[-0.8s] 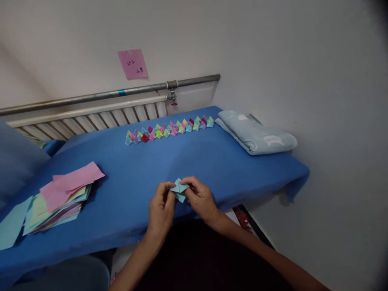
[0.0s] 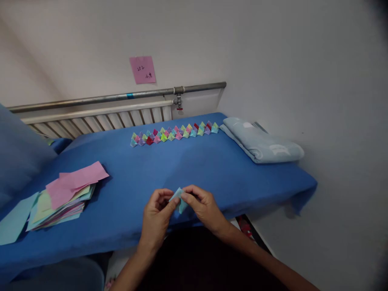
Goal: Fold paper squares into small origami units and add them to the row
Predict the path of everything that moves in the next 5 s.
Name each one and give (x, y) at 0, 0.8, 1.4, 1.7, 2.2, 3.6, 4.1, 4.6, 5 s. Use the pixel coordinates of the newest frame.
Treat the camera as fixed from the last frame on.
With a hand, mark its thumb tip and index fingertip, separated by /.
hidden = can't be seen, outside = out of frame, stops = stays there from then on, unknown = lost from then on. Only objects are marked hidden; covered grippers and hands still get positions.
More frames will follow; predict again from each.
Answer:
light blue folded origami paper: (179, 200) (188, 205) (180, 204) (179, 208) (176, 205) (183, 202) (183, 205) stops
left hand: (179, 197)/(171, 194) (181, 202)/(182, 209) (179, 199)/(179, 211) (178, 195)/(177, 207) (174, 193)/(173, 202) (174, 212)/(182, 207) (181, 213)/(184, 206) (181, 213)/(183, 208) (181, 212)/(187, 203)
right hand: (183, 193)/(180, 195) (186, 191)/(187, 199) (183, 199)/(184, 204) (182, 204)/(185, 210) (177, 211)/(179, 218) (189, 199)/(184, 200) (191, 208)/(185, 205) (189, 211)/(184, 205) (188, 212)/(184, 205)

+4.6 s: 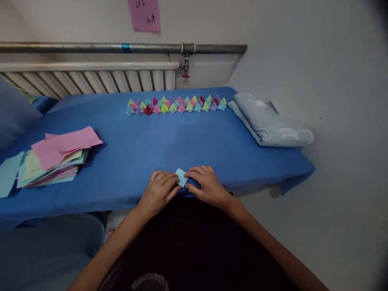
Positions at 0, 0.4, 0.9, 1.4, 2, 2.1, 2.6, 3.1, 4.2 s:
left hand: (179, 184)/(182, 180) (179, 184)/(186, 176) (180, 183)/(184, 178) (179, 180)/(184, 177) (181, 178)/(183, 176) (182, 179)/(183, 176) (182, 179)/(184, 179) (180, 179)/(183, 174) (178, 174)/(181, 171)
right hand: (187, 184)/(183, 177) (186, 184)/(182, 178) (187, 183)/(183, 178) (187, 176)/(186, 178) (187, 177)/(186, 178) (186, 178)/(186, 178) (186, 179)/(185, 180) (187, 176)/(186, 178) (188, 172)/(188, 177)

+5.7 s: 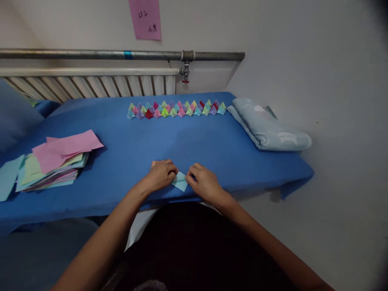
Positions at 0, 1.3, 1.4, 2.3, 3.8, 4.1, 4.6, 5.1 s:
light blue folded origami paper: (180, 180) (180, 181) (182, 181) (182, 181) (180, 181) (182, 183) (181, 184) (187, 170)
left hand: (173, 172)/(178, 176) (177, 176)/(178, 176) (178, 176)/(180, 177) (173, 185)/(184, 180) (162, 188)/(173, 182) (180, 175)/(185, 175) (179, 180)/(180, 178) (185, 170)/(179, 163)
right hand: (189, 174)/(189, 179) (188, 174)/(187, 178) (187, 174)/(187, 178) (190, 176)/(190, 178) (189, 177)/(189, 179) (190, 176)/(191, 178) (197, 172)/(196, 175) (187, 176)/(185, 172)

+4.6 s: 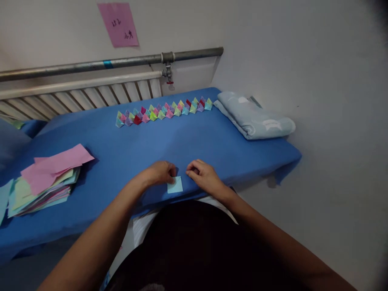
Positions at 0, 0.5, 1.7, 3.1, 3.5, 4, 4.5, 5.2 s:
light blue folded origami paper: (175, 184) (177, 170) (176, 181) stops
left hand: (171, 181)/(173, 179) (174, 171)/(169, 165) (169, 181)/(175, 183) (169, 188)/(176, 183) (170, 186)/(175, 183) (167, 181)/(170, 182) (169, 181)/(170, 182) (171, 181)/(170, 182)
right hand: (188, 171)/(188, 173) (177, 176)/(175, 172) (178, 180)/(176, 182) (181, 188)/(178, 186) (181, 183)/(181, 186) (180, 180)/(183, 183) stops

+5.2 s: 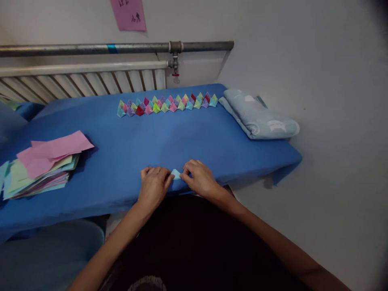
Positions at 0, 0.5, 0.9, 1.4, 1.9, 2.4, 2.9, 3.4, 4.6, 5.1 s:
light blue folded origami paper: (175, 175) (176, 175) (177, 176) (174, 177) (172, 177) (176, 175) (178, 175) (178, 175) (178, 172) (178, 167)
right hand: (182, 172)/(184, 176) (181, 173)/(186, 176) (185, 173)/(188, 175) (176, 172)/(175, 174) (176, 176)/(176, 174) (183, 175)/(185, 172) (187, 173)/(189, 169) (190, 172)/(190, 169) (183, 175)/(180, 174) (182, 168)/(178, 163)

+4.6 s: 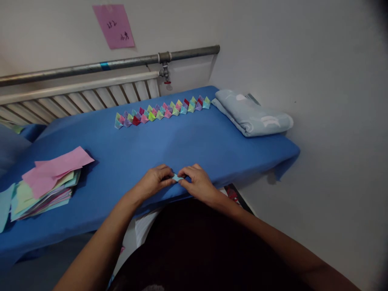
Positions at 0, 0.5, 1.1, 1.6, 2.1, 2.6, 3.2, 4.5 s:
light blue folded origami paper: (176, 178) (176, 173) (174, 167) (172, 163) (170, 163) (169, 169) (170, 172) (171, 179)
left hand: (174, 180)/(174, 180) (173, 175)/(173, 177) (170, 171)/(172, 169) (169, 168)/(170, 163) (167, 166)/(169, 161) (169, 170)/(166, 165) (172, 176)/(167, 165) (168, 177)/(167, 179)
right hand: (181, 180)/(178, 179) (180, 174)/(176, 169) (177, 171)/(169, 162) (175, 166)/(171, 165) (175, 164)/(169, 162) (176, 168)/(168, 168) (177, 168)/(173, 168) (173, 176)/(180, 183)

